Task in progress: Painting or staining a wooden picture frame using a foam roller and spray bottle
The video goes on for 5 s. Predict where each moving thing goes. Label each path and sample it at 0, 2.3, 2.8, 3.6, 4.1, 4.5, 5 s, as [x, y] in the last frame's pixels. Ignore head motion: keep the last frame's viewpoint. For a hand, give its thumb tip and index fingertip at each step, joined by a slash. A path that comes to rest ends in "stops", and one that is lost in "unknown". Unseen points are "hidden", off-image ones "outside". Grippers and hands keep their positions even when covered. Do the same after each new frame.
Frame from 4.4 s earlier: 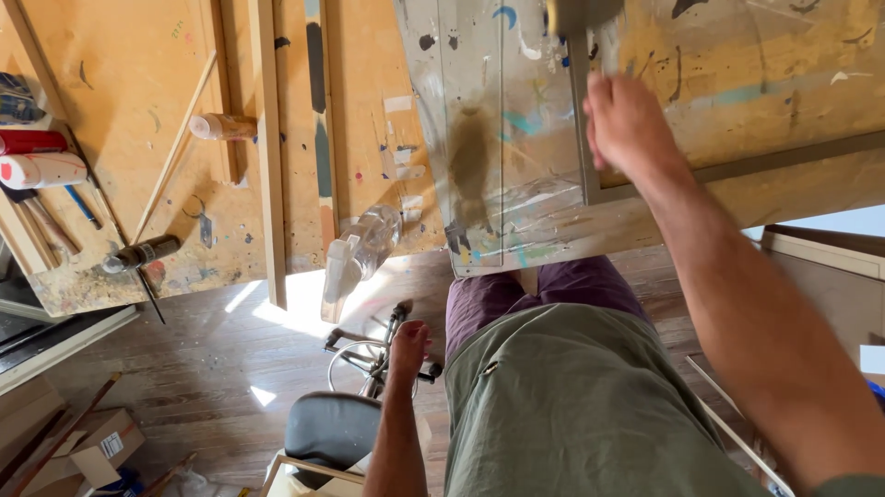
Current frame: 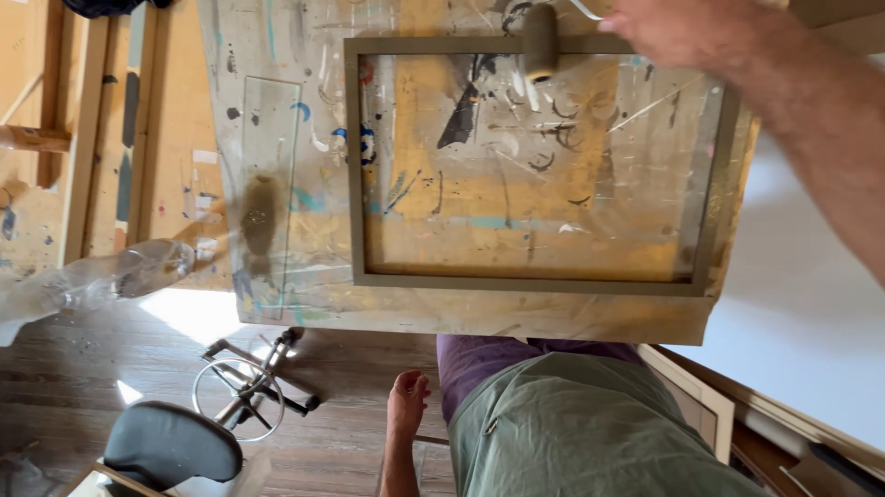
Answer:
foam paint roller: [541, 41] hidden hidden [748, 51] [764, 48] [731, 75] [705, 327]
left hand: [424, 377]/[422, 373] [378, 386]/[380, 382] [411, 383]/[411, 380] [440, 383]/[438, 379] [425, 376]/[423, 371] [399, 364]/[398, 359] [378, 359]/[378, 352]

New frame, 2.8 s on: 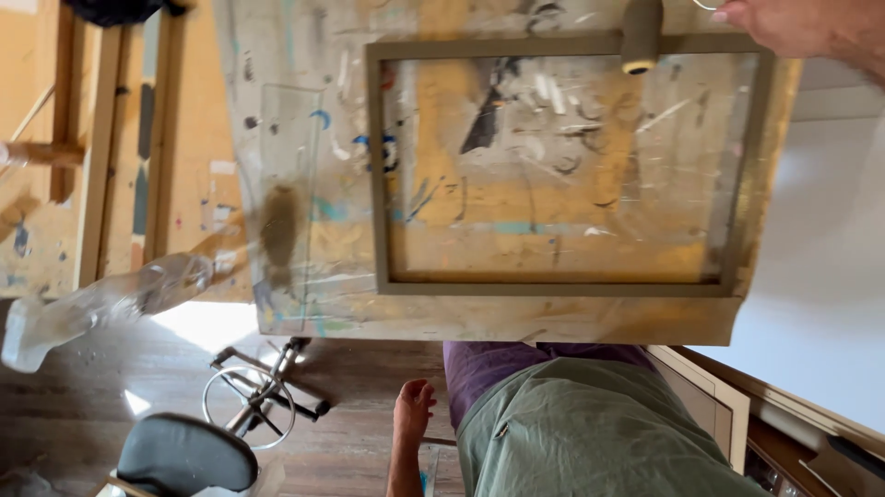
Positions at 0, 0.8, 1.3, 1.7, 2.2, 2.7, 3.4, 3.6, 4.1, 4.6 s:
foam paint roller: hidden [764, 46] [783, 43] [755, 71] [730, 323] [703, 297] [433, 297] [290, 268] [363, 294] [355, 129]
left hand: [428, 385]/[427, 382] [457, 384]/[454, 379] [442, 378]/[439, 372] [415, 366]/[413, 361] [395, 362]/[394, 354] [410, 389]/[407, 382] [367, 414]/[367, 409] [354, 415]/[353, 411] [342, 411]/[343, 407] [333, 422]/[337, 417]

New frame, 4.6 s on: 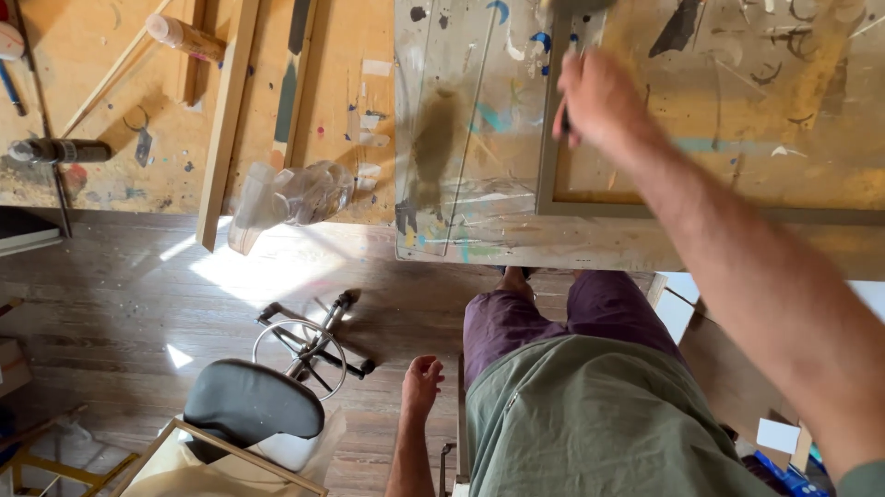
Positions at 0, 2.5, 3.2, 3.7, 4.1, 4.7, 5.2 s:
foam paint roller: [578, 8] outside outside outside [802, 126] outside outside
olive-brown wooden picture frame: [719, 97] [719, 97] [743, 91] [791, 84] [834, 57] outside outside
left hand: [437, 362]/[437, 359] [610, 302]/[624, 291] [565, 245]/[531, 211] [678, 234]/[672, 217] [739, 172]/[740, 164] [868, 57]/[866, 100] outside
right hand: [568, 61]/[559, 92] outside outside outside [856, 187]/[821, 186] outside outside

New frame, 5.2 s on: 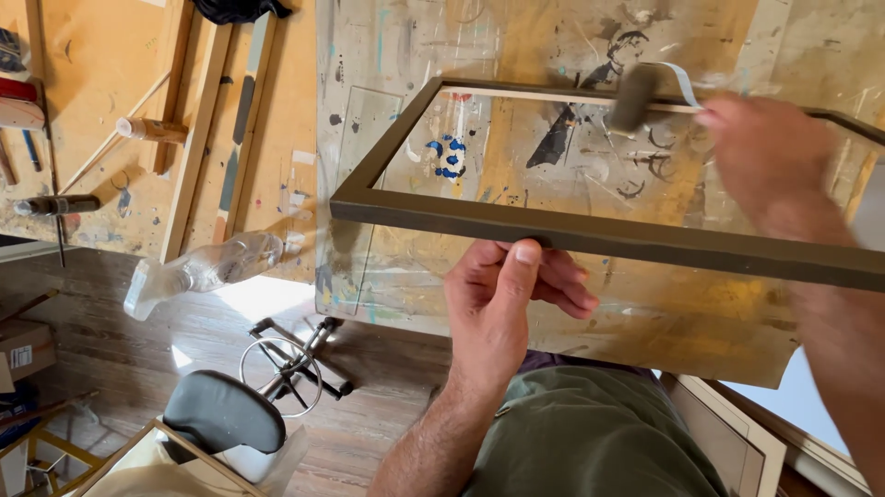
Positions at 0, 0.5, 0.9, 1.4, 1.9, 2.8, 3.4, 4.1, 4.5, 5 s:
foam paint roller: [635, 98] [553, 91] [509, 96] [487, 91] [670, 103] [766, 115] [737, 96] [801, 94] [730, 100] [572, 104]
olive-brown wooden picture frame: [629, 168] [615, 162] [609, 162] [596, 159] [618, 167] [671, 189] [673, 185] [673, 184] [683, 184] [670, 170]
left hand: [526, 245]/[550, 275] [534, 233]/[567, 270] [540, 239]/[571, 272] [545, 238]/[580, 274] [528, 231]/[571, 273] [509, 250]/[535, 269] [512, 228]/[541, 237] [507, 230]/[536, 242] [509, 235]/[539, 245] [527, 244]/[560, 258]
right hand: [704, 106]/[707, 132] [624, 98]/[626, 119] [577, 115]/[580, 132] [545, 96]/[552, 108] [751, 133]/[748, 135] [695, 104]/[673, 105] [664, 112]/[639, 118] [726, 102]/[688, 111] [663, 117]/[623, 124] [571, 124]/[543, 134]

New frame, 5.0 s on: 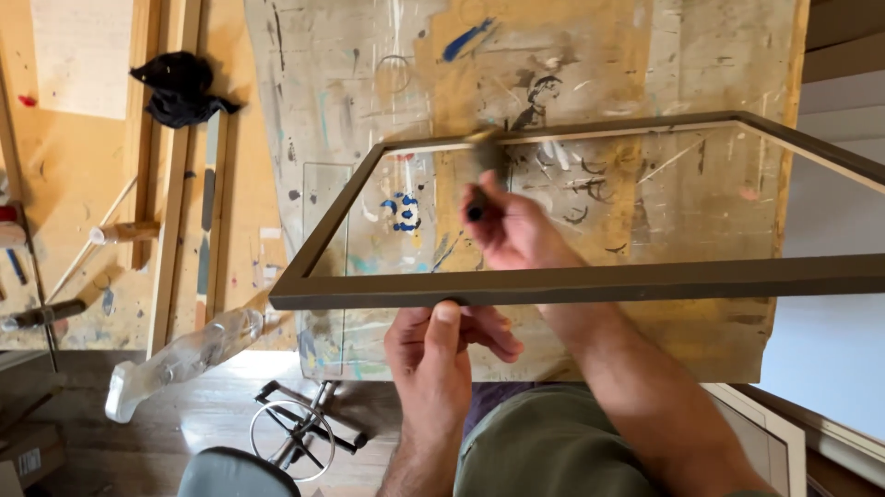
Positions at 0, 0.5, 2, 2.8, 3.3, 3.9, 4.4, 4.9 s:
foam paint roller: [488, 159] [580, 147] [863, 275] outside outside [640, 325] [445, 160] [474, 129]
olive-brown wooden picture frame: [581, 207] [536, 222] [573, 260] [624, 353] outside outside [561, 438] [502, 422]
left hand: [445, 306]/[482, 311] [441, 308]/[484, 331] [443, 376]/[456, 391] [388, 230]/[409, 221] outside outside outside outside
right hand: [490, 177]/[470, 187] [645, 165]/[647, 173] [807, 285]/[734, 302] outside outside [679, 394]/[664, 379] [503, 164]/[515, 174] [529, 133]/[552, 134]

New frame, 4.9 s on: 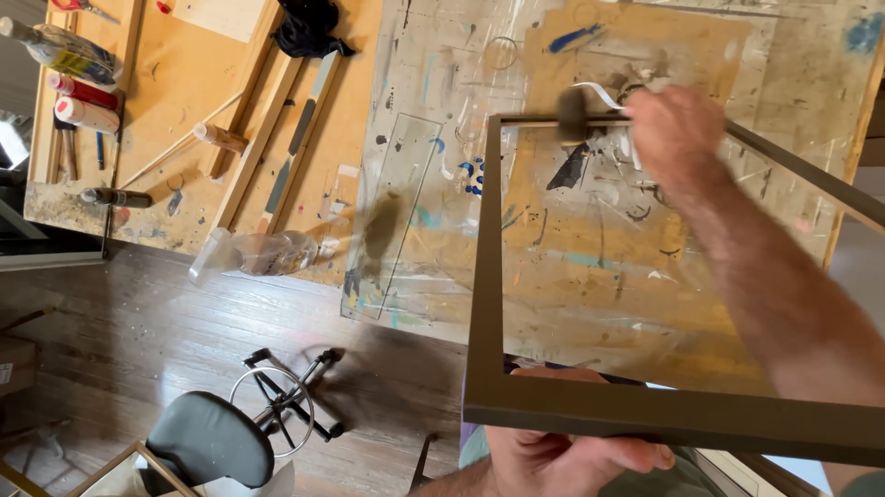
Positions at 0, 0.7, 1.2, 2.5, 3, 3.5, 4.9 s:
foam paint roller: [573, 115] [515, 123] [609, 115] [621, 115] [591, 127] [584, 125] [677, 116]
olive-brown wooden picture frame: [671, 262] [651, 229] [634, 232] [638, 229] [637, 229] [654, 228] [658, 242]
left hand: [650, 437]/[655, 452] [665, 426]/[660, 408] [610, 400]/[661, 421] [676, 391]/[658, 388] [671, 389]/[656, 375] [692, 391]/[680, 393] [678, 400]/[676, 426]
right hand: [623, 126]/[645, 131] [564, 118]/[569, 134] [660, 116]/[673, 140] [659, 116]/[682, 137] [641, 148]/[656, 128] [629, 139]/[649, 132] [705, 163]/[726, 130]

